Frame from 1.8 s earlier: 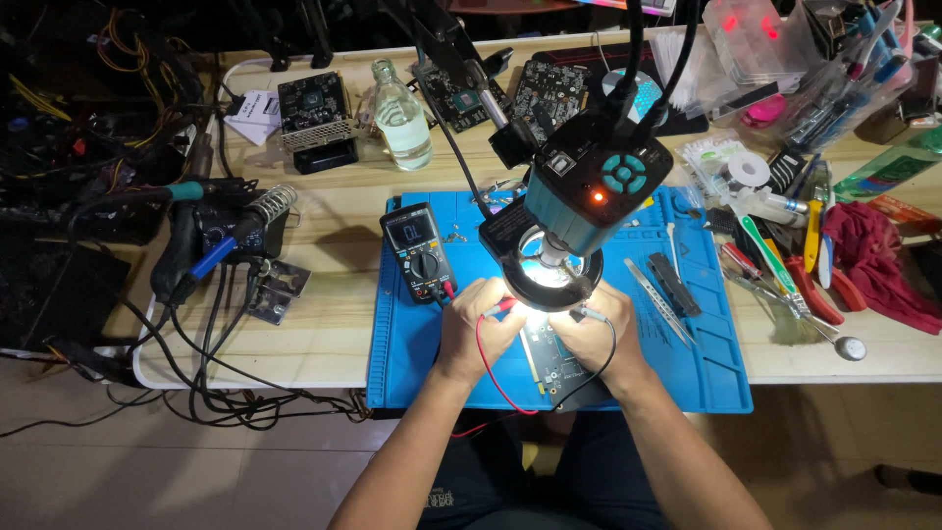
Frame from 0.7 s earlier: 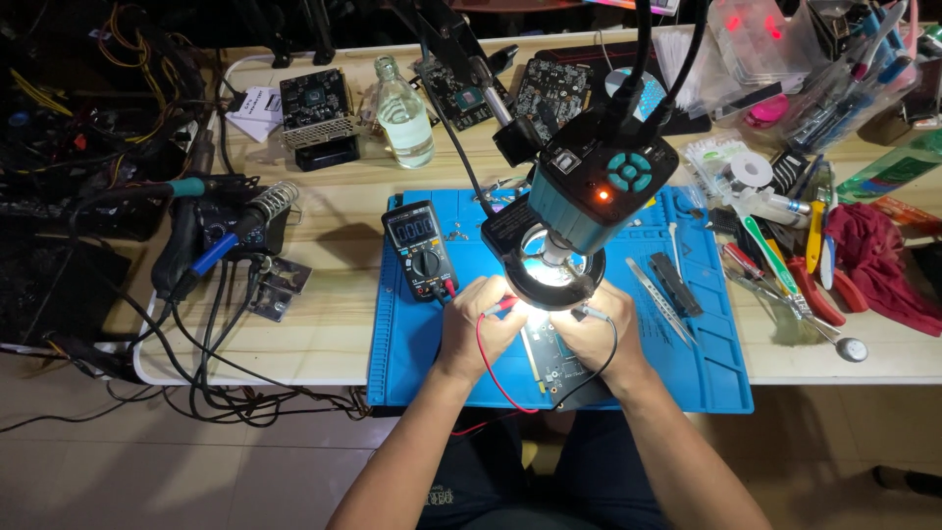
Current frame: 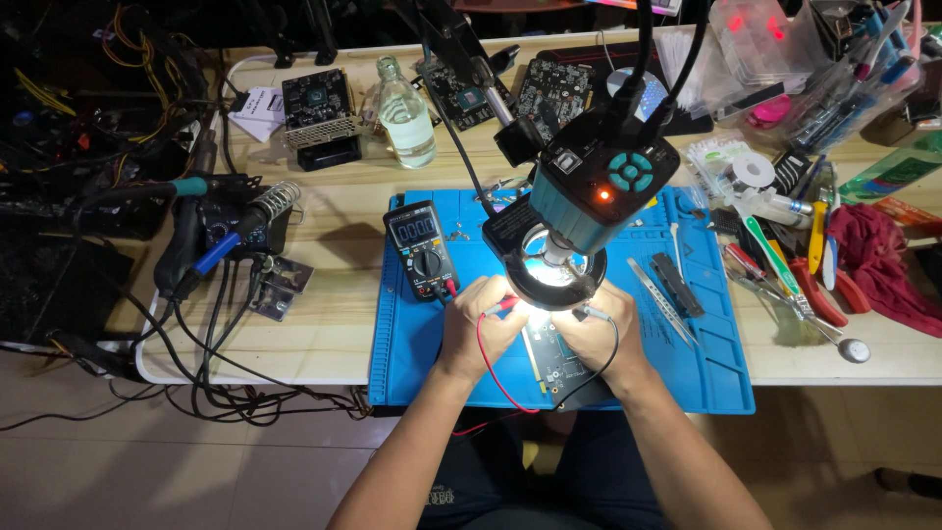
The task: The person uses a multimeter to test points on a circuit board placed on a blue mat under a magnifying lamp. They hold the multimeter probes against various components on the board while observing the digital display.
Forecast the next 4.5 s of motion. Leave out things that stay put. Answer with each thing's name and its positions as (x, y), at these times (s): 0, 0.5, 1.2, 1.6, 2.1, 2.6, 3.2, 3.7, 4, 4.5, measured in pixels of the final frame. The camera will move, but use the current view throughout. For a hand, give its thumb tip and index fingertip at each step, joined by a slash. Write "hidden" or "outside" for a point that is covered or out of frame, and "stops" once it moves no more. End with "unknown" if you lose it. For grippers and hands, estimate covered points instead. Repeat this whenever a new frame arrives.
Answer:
black multimeter probe: (590, 312) (595, 314) (682, 453) outside hidden hidden hidden hidden hidden hidden
silver metal tweezers: (659, 300) (659, 300) (659, 300) (659, 300) (659, 300) (670, 308) (669, 333) (621, 293) (617, 267) (617, 266)
right hand: (554, 302)/(566, 307) (558, 303)/(570, 316) (668, 438)/(668, 421) outside/(692, 507) (653, 316)/(664, 298) (663, 320)/(679, 314) (662, 342)/(671, 323) (593, 293)/(599, 288) (567, 271)/(578, 264) (567, 282)/(568, 267)

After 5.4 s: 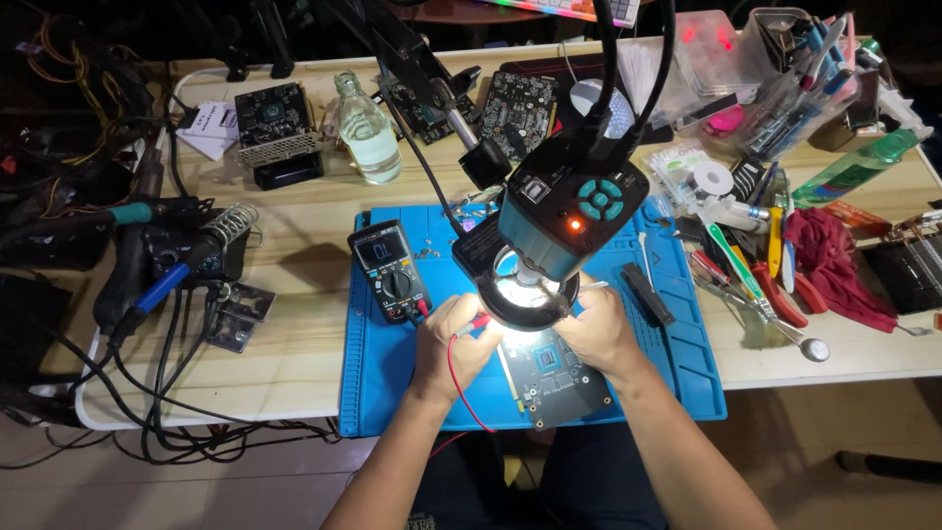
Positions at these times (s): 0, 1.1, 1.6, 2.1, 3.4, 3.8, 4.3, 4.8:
red multimeter probe: (474, 324) (474, 324) (471, 327) (454, 332) stops
silver metal tweezers: (589, 287) (590, 287) (595, 264) (604, 249) stops
right hand: (531, 300)/(538, 289) (529, 298)/(535, 290) (574, 270)/(568, 262) (568, 258)/(568, 251) stops

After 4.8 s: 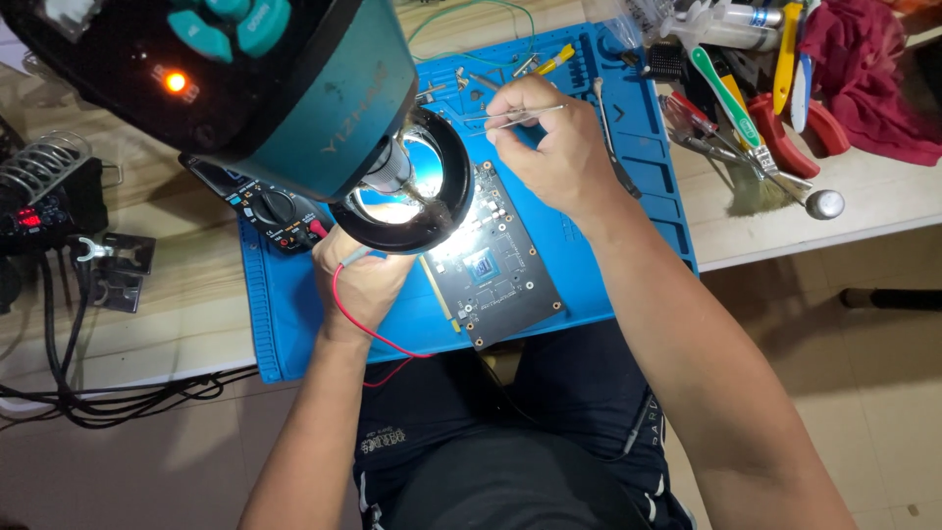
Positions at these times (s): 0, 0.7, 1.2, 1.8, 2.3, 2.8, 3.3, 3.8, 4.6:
red multimeter probe: (358, 253) (359, 252) (359, 251) (362, 249) (362, 248) (362, 248) (361, 248) (363, 247) (391, 257)
left hand: (410, 227)/(384, 252) (411, 225)/(388, 251) (408, 224)/(385, 247) (406, 225)/(382, 246) (405, 224)/(384, 243) (401, 225)/(379, 249) (402, 226)/(380, 249) (404, 226)/(382, 245) (419, 239)/(411, 236)
right hand: (495, 129)/(489, 118) (496, 140)/(484, 132) (501, 139)/(488, 137) (489, 145)/(481, 131) (502, 139)/(481, 144) (499, 137)/(483, 136) (489, 137)/(486, 125) stops

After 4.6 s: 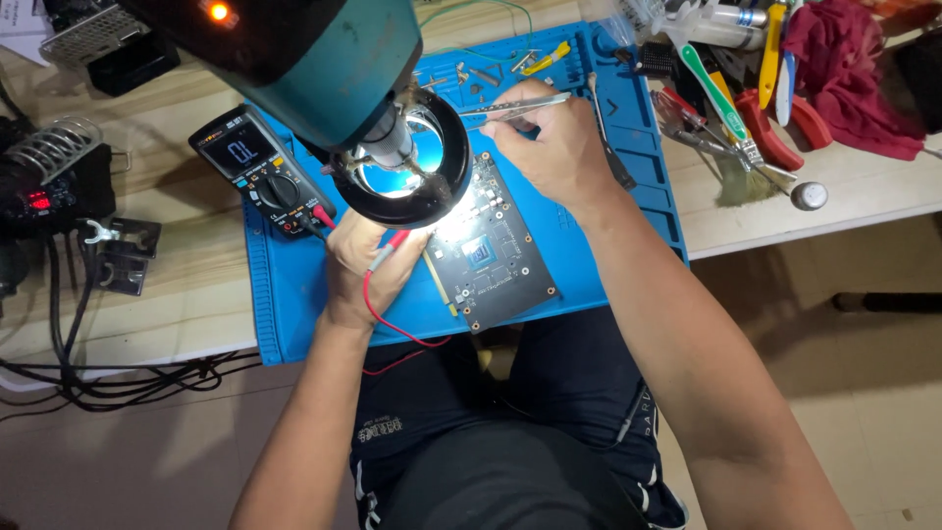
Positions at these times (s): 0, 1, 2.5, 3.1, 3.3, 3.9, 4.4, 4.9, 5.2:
red multimeter probe: (395, 243) (466, 262) stops
left hand: (422, 224)/(415, 221) (412, 179)/(393, 158) (421, 156)/(414, 132) (416, 153)/(409, 128) (417, 149)/(412, 123) (424, 136)/(419, 107) (417, 136)/(414, 106) (413, 145)/(409, 115) (407, 197)/(405, 167)

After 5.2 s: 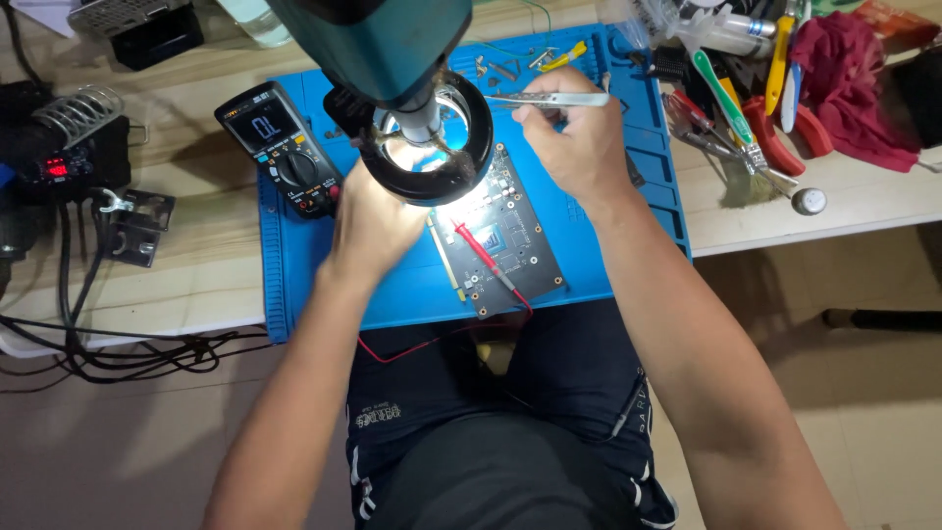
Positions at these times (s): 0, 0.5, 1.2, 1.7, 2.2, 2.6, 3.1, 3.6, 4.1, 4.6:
red multimeter probe: (478, 249) (478, 249) (478, 249) (478, 249) (478, 249) (486, 253) (494, 273) (439, 354) (396, 192) (398, 189)
silver metal tweezers: (553, 100) (577, 76) (627, 114) stops
left hand: (425, 181)/(425, 152) (450, 244)/(426, 212) (488, 286)/(427, 203) (482, 284)/(427, 198) (479, 281)/(415, 181) (478, 279)/(415, 182) (465, 278)/(438, 221) (444, 327)/(438, 311) (406, 196)/(412, 178) (409, 196)/(403, 178)
right hand: (522, 107)/(524, 105) (559, 71)/(557, 45) (577, 197)/(612, 147) (506, 293)/(516, 258) (511, 295)/(524, 259) (521, 289)/(522, 276) (532, 305)/(534, 302) (644, 364)/(634, 336) (659, 411)/(651, 379) (624, 319)/(619, 297)

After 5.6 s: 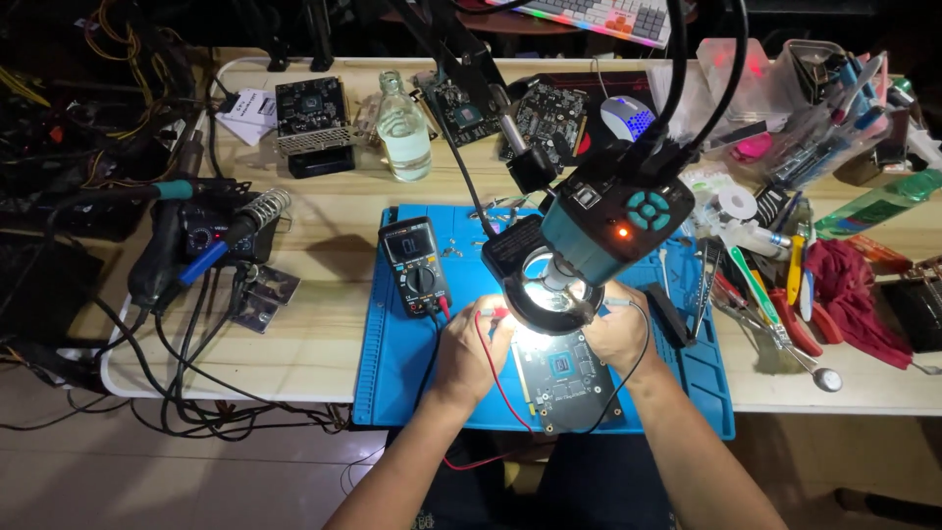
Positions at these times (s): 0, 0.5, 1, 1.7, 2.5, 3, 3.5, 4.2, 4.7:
right hand: (574, 289)/(570, 285) (575, 291)/(573, 298) (571, 286)/(571, 290) (574, 287)/(577, 293) (577, 288)/(586, 299) (567, 285)/(581, 292) (574, 283)/(585, 298) (570, 288)/(585, 297) (575, 290)/(579, 288)

